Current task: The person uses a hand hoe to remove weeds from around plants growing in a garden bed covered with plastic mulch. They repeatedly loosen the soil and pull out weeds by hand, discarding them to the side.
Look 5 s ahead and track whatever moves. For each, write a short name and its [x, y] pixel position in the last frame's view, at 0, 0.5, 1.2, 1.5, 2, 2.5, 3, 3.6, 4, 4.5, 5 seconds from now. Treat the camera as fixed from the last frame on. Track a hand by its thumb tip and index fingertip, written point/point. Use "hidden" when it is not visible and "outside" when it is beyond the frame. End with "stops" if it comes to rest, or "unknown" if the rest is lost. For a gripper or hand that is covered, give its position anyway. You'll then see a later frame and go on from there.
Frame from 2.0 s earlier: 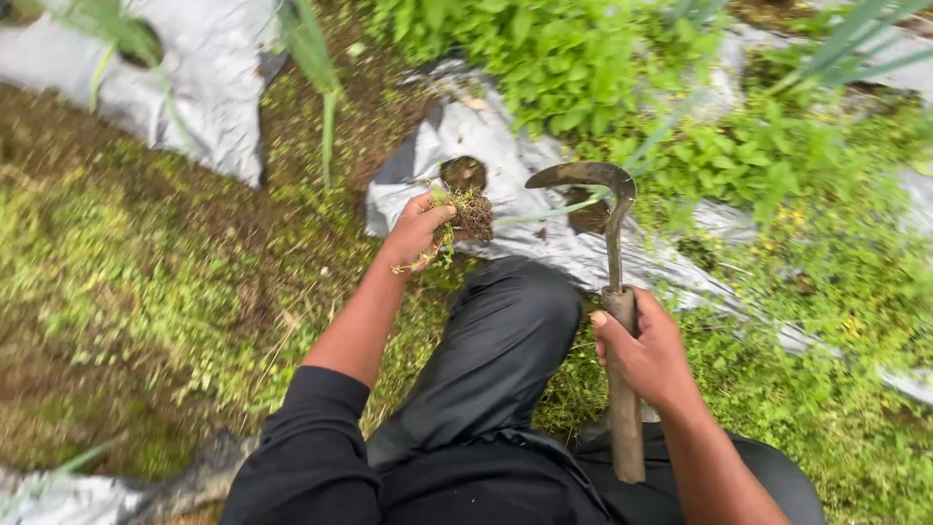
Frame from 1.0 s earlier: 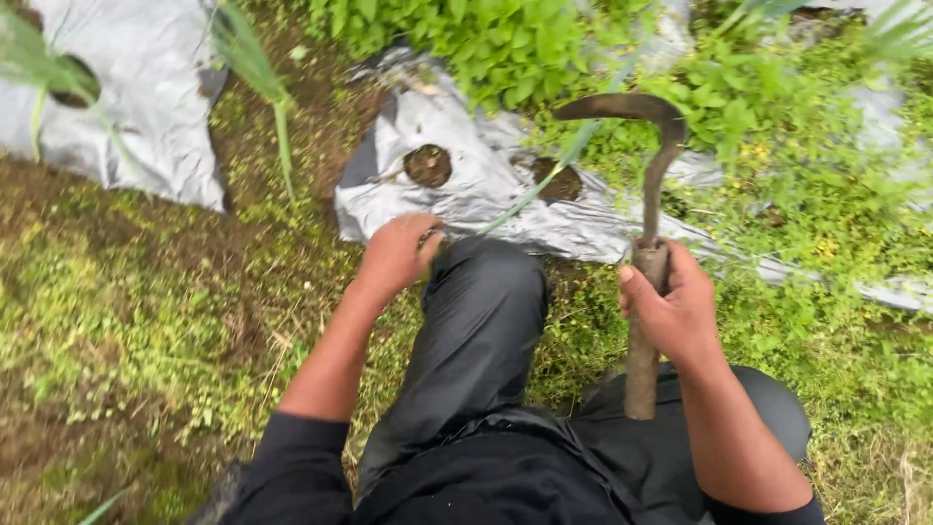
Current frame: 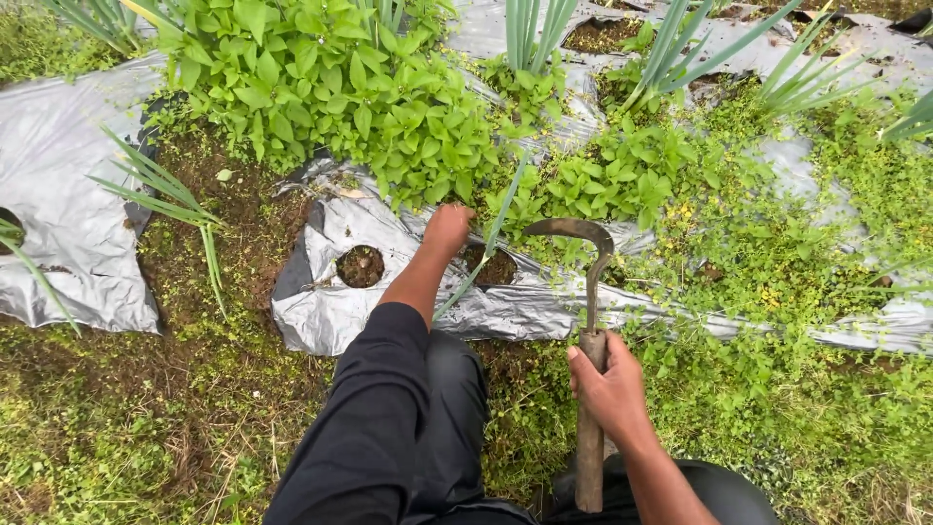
curved hand hoe with wooden handle: [592, 337] [596, 334] [599, 330] [605, 331] [613, 336] [606, 334] [607, 336] [618, 334] [626, 339] [631, 341] [632, 343]
small weed sprig: hidden hidden [429, 180] [432, 228] hidden hidden hidden hidden hidden hidden hidden
bunch of small-leaved weeds with roots: hidden hidden hidden hidden hidden hidden hidden [594, 251] [594, 251] [594, 251] [574, 249]
left hand: [449, 229]/[473, 217] [457, 224]/[467, 205] [437, 185]/[435, 176] [439, 236]/[444, 233] [527, 298]/[526, 298] [497, 243]/[496, 227] [508, 226]/[503, 226] [525, 234]/[538, 217] [528, 277]/[561, 236] [549, 255]/[562, 259] [535, 248]/[541, 241]
right hand: [573, 353]/[577, 354] [576, 347]/[582, 352] [580, 345]/[587, 337] [586, 346]/[591, 336] [594, 350]/[599, 337] [587, 350]/[599, 336] [589, 353]/[601, 339] [600, 347]/[609, 334] [609, 352]/[620, 339] [611, 356]/[624, 344] [614, 357]/[626, 347]

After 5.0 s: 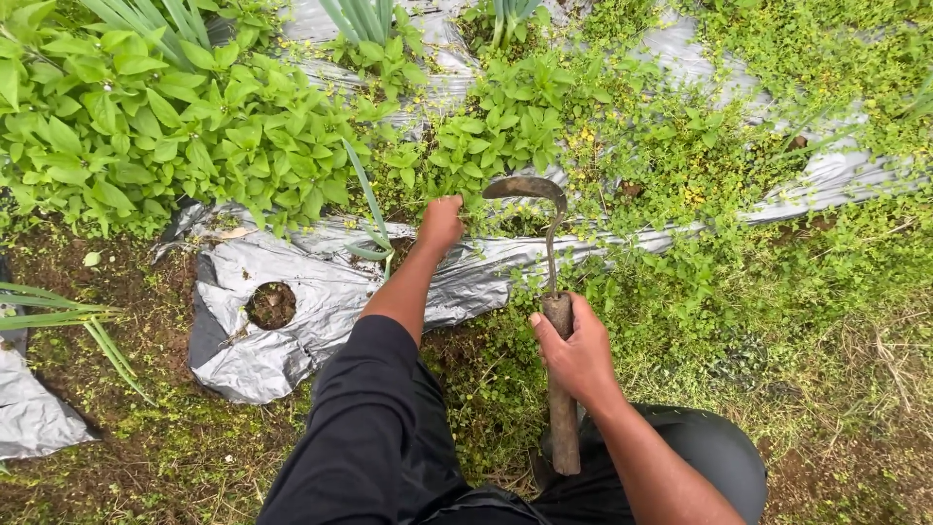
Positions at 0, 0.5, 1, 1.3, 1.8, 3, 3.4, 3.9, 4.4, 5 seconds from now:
curved hand hoe with wooden handle: [555, 299] [557, 294] [561, 295] [579, 291] [574, 270] [529, 265] [524, 267] [509, 279] [520, 263] [539, 264]
bunch of small-leaved weeds with roots: [471, 222] [471, 227] [486, 231] [491, 230] [490, 229] [477, 243] [473, 243] [469, 243] [457, 234] [472, 245]
left hand: [457, 223]/[461, 213] [444, 232]/[462, 227] [482, 230]/[469, 214] [489, 233]/[480, 203] [483, 234]/[479, 229] [461, 232]/[460, 231] [458, 231]/[454, 230] [456, 229]/[452, 228] [445, 220]/[443, 214] [458, 233]/[466, 234]
right hand: [539, 320]/[553, 303] [541, 312]/[549, 301] [546, 312]/[555, 299] [564, 312]/[569, 299] [558, 290]/[567, 277] [517, 279]/[522, 280] [511, 278]/[512, 277] [502, 291]/[504, 287] [505, 270]/[509, 276] [525, 276]/[529, 275]

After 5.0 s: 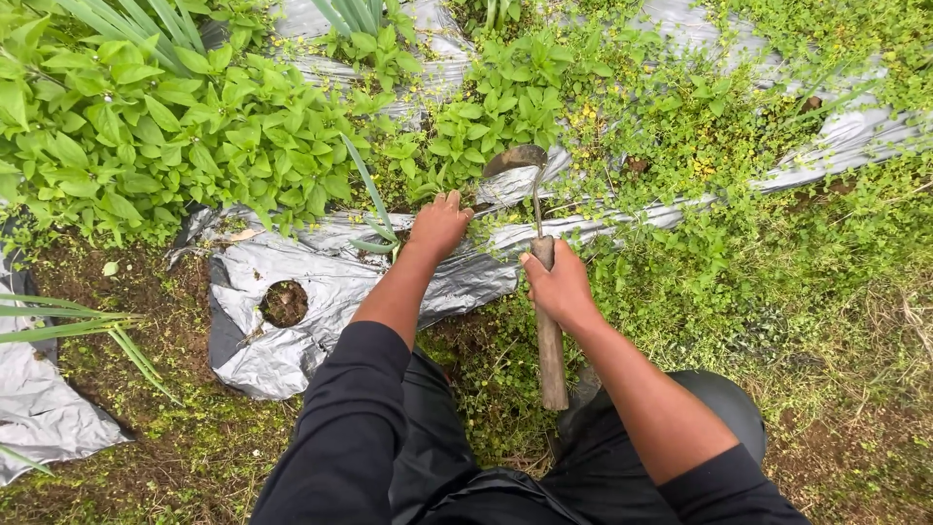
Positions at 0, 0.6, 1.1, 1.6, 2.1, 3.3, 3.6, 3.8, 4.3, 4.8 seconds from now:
curved hand hoe with wooden handle: [542, 248] [538, 252] [524, 261] [515, 261] [515, 256] [529, 250] [531, 250] [529, 251] [519, 260] [512, 268]
left hand: [461, 222]/[469, 222] [475, 228]/[464, 218] [454, 214]/[456, 213] [451, 217]/[454, 216] [451, 214]/[450, 218] [461, 212]/[467, 214] [454, 207]/[458, 210] stops
right hand: [530, 261]/[534, 260] [525, 265]/[532, 266] [515, 274]/[521, 275] [500, 278]/[513, 277] [503, 263]/[506, 267] [517, 263]/[522, 266] [520, 262]/[525, 266] [519, 265]/[524, 269] [503, 269]/[510, 279] [504, 274]/[502, 279]

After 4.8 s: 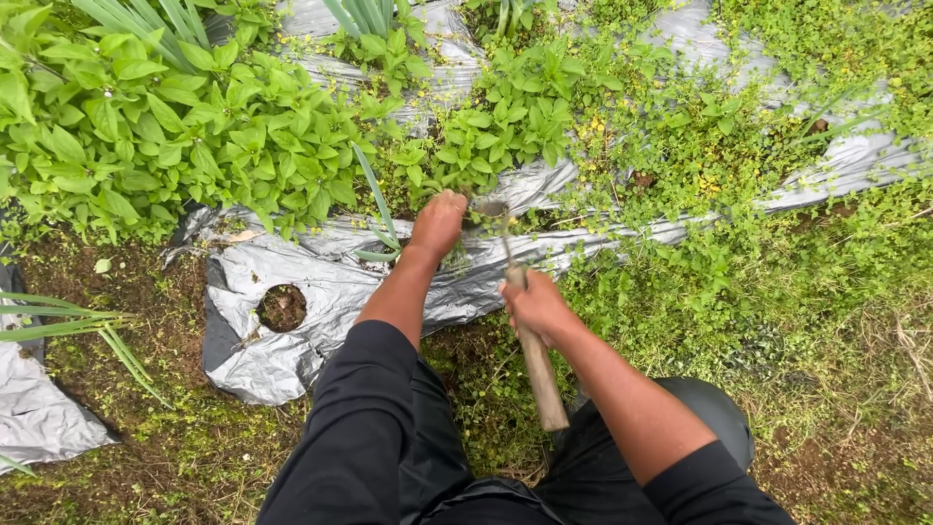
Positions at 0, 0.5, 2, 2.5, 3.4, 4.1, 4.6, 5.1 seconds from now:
curved hand hoe with wooden handle: [516, 280] [534, 263] [532, 262] [538, 264] [580, 269] [604, 277] [594, 280] [590, 280]
bunch of small-leaved weeds with roots: [459, 244] [452, 236] [445, 224] [446, 225] [488, 203] [498, 213] [500, 209] [491, 205]
left hand: [454, 220]/[460, 215] [450, 222]/[450, 210] [438, 199]/[444, 198] [440, 198]/[443, 200] [476, 206]/[486, 186] [486, 223]/[498, 212] [501, 231]/[506, 222] [502, 228]/[504, 224]
right hand: [508, 286]/[506, 290] [520, 272]/[521, 274] [521, 277]/[525, 279] [525, 276]/[528, 281] [565, 280]/[564, 283] [591, 289]/[592, 293] [582, 291]/[584, 292] [574, 294]/[578, 295]

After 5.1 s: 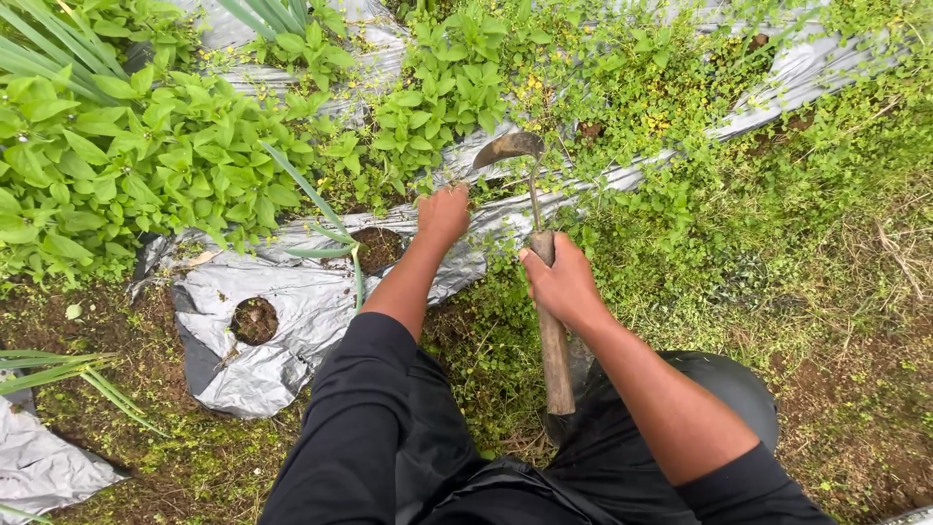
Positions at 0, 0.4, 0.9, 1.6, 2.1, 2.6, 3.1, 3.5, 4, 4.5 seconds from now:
curved hand hoe with wooden handle: [541, 242] [536, 243] [539, 236] [546, 230] [580, 219] [605, 225] [576, 221] [566, 218] stops
bunch of small-leaved weeds with roots: [446, 187] [438, 183] [425, 177] [420, 171] [452, 202] [528, 357] [520, 379] hidden hidden hidden
left hand: [460, 208]/[463, 204] [459, 192]/[463, 200] [412, 191]/[422, 169] [402, 167]/[412, 146] [442, 192]/[452, 177] [521, 386]/[554, 365] [501, 360]/[523, 360] [470, 202]/[471, 195] [474, 206]/[474, 200] [482, 198]/[479, 202]
right hand: [527, 258]/[533, 259] [524, 253]/[528, 253] [528, 247]/[532, 247] [533, 244]/[537, 243] [563, 228]/[563, 229] [587, 235]/[586, 238] [558, 234]/[558, 231] [550, 234]/[549, 233] [540, 232]/[540, 231] [547, 231]/[549, 231]

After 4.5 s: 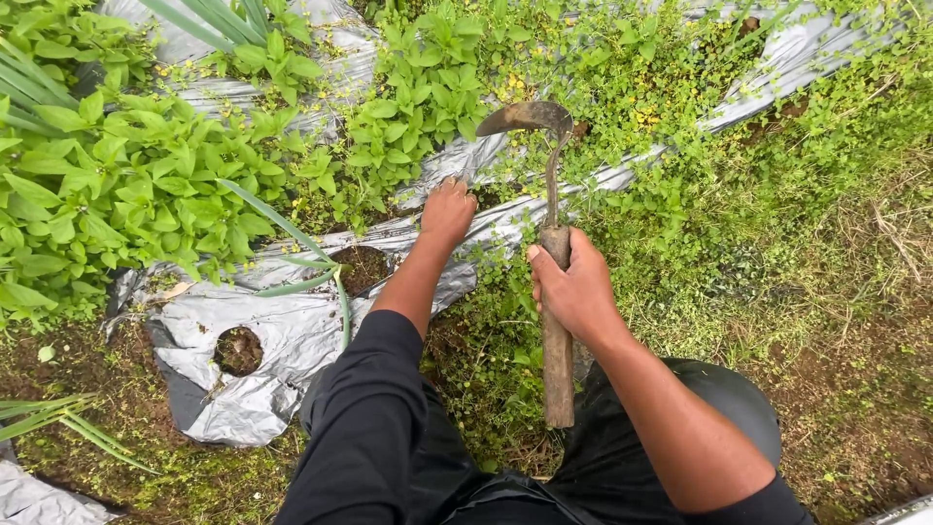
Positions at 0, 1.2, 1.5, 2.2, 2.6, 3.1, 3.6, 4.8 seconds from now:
curved hand hoe with wooden handle: [554, 236] [559, 238] [561, 236] [585, 233] [595, 234] stops
left hand: [470, 206]/[467, 210] [469, 207]/[468, 210] [468, 192]/[465, 197] [517, 189]/[516, 192] [514, 193]/[512, 187] [501, 188]/[502, 191] [512, 182]/[512, 174] [512, 201]/[519, 185]
right hand: [539, 252]/[540, 252] [543, 253]/[544, 250] [545, 250]/[548, 249] [567, 244]/[570, 241] [575, 246]/[577, 243] stops

